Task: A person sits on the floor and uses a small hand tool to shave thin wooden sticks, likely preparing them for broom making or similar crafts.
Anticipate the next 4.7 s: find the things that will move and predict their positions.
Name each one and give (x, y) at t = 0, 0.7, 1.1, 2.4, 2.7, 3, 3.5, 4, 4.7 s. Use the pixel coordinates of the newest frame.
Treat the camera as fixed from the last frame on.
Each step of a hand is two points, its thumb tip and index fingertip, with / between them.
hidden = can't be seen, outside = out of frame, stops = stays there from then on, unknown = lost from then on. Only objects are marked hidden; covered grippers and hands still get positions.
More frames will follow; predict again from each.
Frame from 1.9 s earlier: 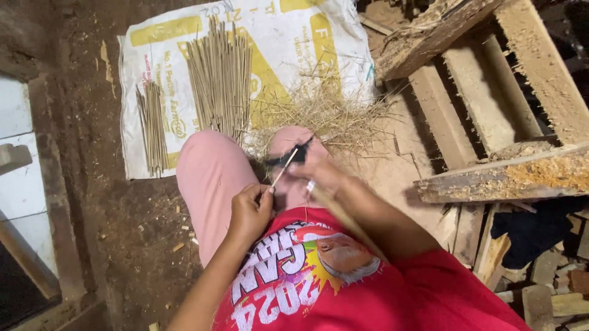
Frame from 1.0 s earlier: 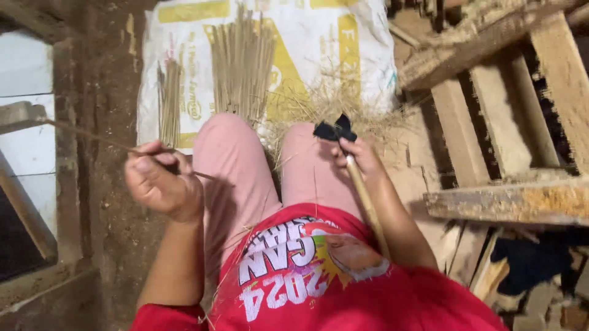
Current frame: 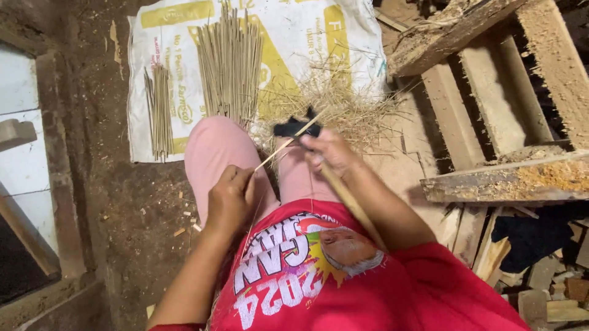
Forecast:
knife with long wooden handle: (341, 189) (374, 171) (364, 171) (358, 171) (333, 195) (341, 194) (355, 181) (350, 183) (330, 201)
thin wooden stick: (256, 169) (274, 167) (274, 174) (278, 173) (276, 174) (281, 168) (278, 173) (279, 172) (263, 182)
left hand: (256, 179)/(254, 174) (262, 186)/(262, 186) (263, 193)/(263, 190) (264, 194)/(268, 195) (266, 193)/(272, 186) (268, 194)/(274, 188) (265, 193)/(275, 182) (265, 195)/(280, 182) (266, 183)/(270, 182)
right hand: (307, 138)/(306, 135) (348, 109)/(346, 107) (340, 103)/(338, 101) (330, 109)/(331, 106) (293, 150)/(291, 146) (295, 146)/(288, 123) (318, 119)/(324, 120) (306, 122)/(308, 123) (282, 159)/(281, 160)

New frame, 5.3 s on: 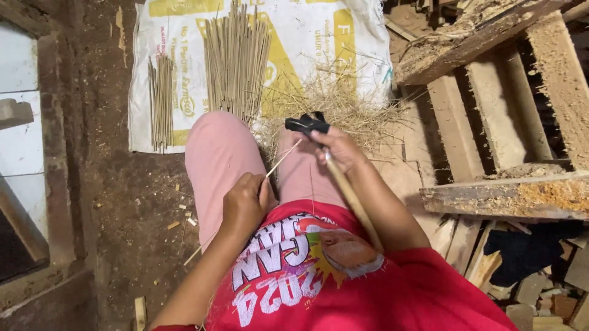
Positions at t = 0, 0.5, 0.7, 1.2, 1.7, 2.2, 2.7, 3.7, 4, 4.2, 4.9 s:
knife with long wooden handle: (346, 188) (352, 187) (329, 210) (328, 205) (317, 210) (349, 186) (352, 155) (236, 157) (285, 163) (325, 157) (347, 190)
thin wooden stick: (248, 195) (252, 202) (257, 198) (255, 195) (268, 168) (269, 167) (133, 108) hidden hidden hidden hidden
left hand: (267, 182)/(265, 183) (269, 187)/(269, 188) (272, 187)/(273, 188) (270, 183)/(269, 183) (262, 184)/(263, 183) (229, 214)/(235, 210) (115, 167)/(114, 161) (171, 134)/(157, 129) (203, 127)/(196, 121) (229, 119)/(227, 118) (115, 110)/(115, 105)
right hand: (312, 134)/(311, 127) (325, 130)/(324, 126) (288, 169)/(288, 168) (289, 162)/(289, 160) (272, 173)/(269, 169) (318, 134)/(314, 130) (328, 87)/(327, 93) (191, 123)/(203, 125) (237, 148)/(241, 145) (292, 126)/(295, 126) (318, 152)/(312, 150)

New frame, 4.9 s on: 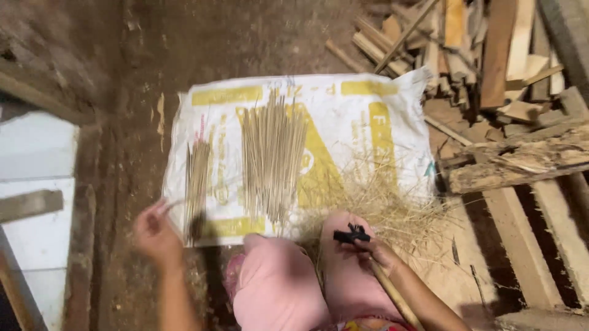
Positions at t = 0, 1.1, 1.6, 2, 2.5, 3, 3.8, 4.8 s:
knife with long wooden handle: (391, 290) outside outside outside outside outside outside outside
thin wooden stick: (204, 193) (356, 306) (356, 310) (356, 328) outside (343, 309) (349, 310) (355, 303)
left hand: (162, 209)/(163, 205) outside outside outside outside (335, 330)/(333, 320) outside outside
right hand: (358, 243)/(350, 237) (386, 276)/(388, 273) (353, 324)/(345, 309) (423, 263)/(409, 246) (416, 261)/(418, 258) (351, 314)/(348, 304) (397, 264)/(397, 262) (430, 244)/(433, 239)

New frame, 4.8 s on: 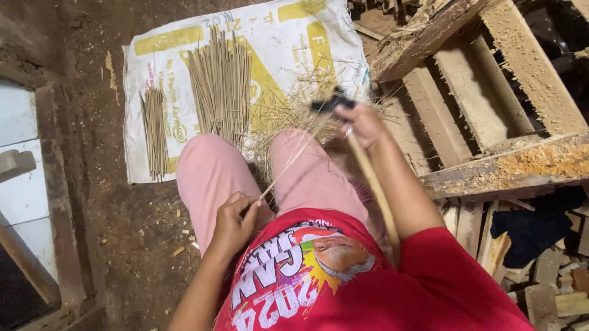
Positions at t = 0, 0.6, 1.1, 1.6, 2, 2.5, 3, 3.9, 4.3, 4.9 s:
knife with long wooden handle: (371, 179) (385, 177) (365, 187) (349, 196) (324, 215) (362, 189) (343, 193) (330, 214) (354, 211) (360, 237)
thin wooden stick: (285, 168) (290, 170) (295, 154) (293, 155) (291, 155) (288, 160) (280, 163) (275, 165) (265, 184) (311, 172)
left hand: (258, 205)/(262, 201) (262, 207)/(266, 205) (261, 199)/(264, 197) (262, 199)/(264, 195) (270, 188)/(268, 186) (265, 192)/(265, 188) (262, 193)/(265, 194) (255, 192)/(254, 191) (243, 208)/(244, 206) (273, 205)/(272, 203)
right hand: (338, 104)/(341, 101) (356, 95)/(357, 98) (318, 128)/(320, 121) (307, 148)/(311, 144) (278, 178)/(278, 175) (331, 128)/(332, 126) (293, 140)/(288, 135) (272, 152)/(274, 140) (330, 130)/(328, 130) (344, 164)/(348, 171)

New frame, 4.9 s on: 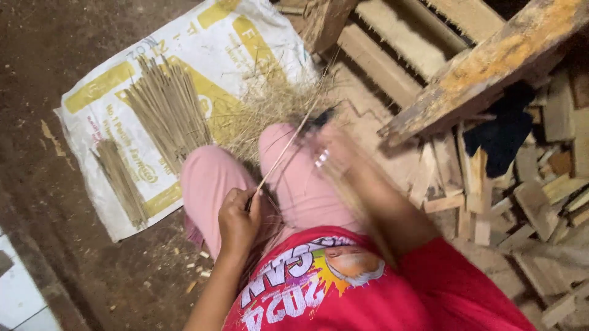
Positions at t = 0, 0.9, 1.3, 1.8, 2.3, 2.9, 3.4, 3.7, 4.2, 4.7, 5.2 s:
knife with long wooden handle: (350, 196) (345, 151) (321, 183) (328, 180) (340, 178) (344, 170) (345, 172) (362, 167) (333, 179) (342, 166) (349, 153)
thin wooden stick: (283, 152) (263, 153) (245, 175) (251, 192) (262, 191) (264, 191) (254, 184) (190, 186) (183, 208) (255, 167) (269, 156)
left hand: (258, 196)/(257, 194) (253, 175)/(251, 176) (247, 176)/(247, 176) (266, 175)/(263, 171) (272, 176)/(273, 178) (276, 176)/(278, 180) (265, 171)/(269, 173) (186, 170)/(206, 181) (229, 168)/(228, 167) (254, 190)/(248, 175) (255, 187)/(256, 186)
right hand: (312, 134)/(318, 139) (291, 111)/(288, 109) (270, 157)/(264, 151) (276, 148)/(273, 147) (296, 135)/(294, 134) (300, 128)/(299, 123) (302, 130)/(299, 125) (327, 115)/(325, 114) (289, 122)/(273, 136) (295, 119)/(294, 117) (309, 96)/(307, 94)

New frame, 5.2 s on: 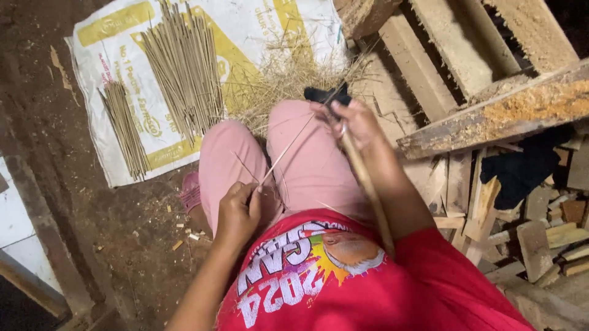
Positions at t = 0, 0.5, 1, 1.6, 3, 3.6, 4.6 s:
knife with long wooden handle: (363, 173) (343, 195) (328, 216) (348, 183) (330, 205) (327, 211) (354, 184)
thin wooden stick: (278, 161) (274, 179) (275, 181) (269, 193) (269, 178) (272, 179) (277, 174)
left hand: (259, 191)/(259, 190) (266, 192)/(267, 195) (270, 194)/(272, 189) (266, 199)/(269, 195) (263, 194)/(264, 191) (260, 200)/(263, 202) (258, 209)/(264, 199)
right hand: (332, 104)/(331, 101) (291, 129)/(294, 124) (285, 182)/(284, 178) (303, 131)/(302, 127) (281, 164)/(284, 169) (282, 174)/(278, 170) (304, 125)/(301, 110)

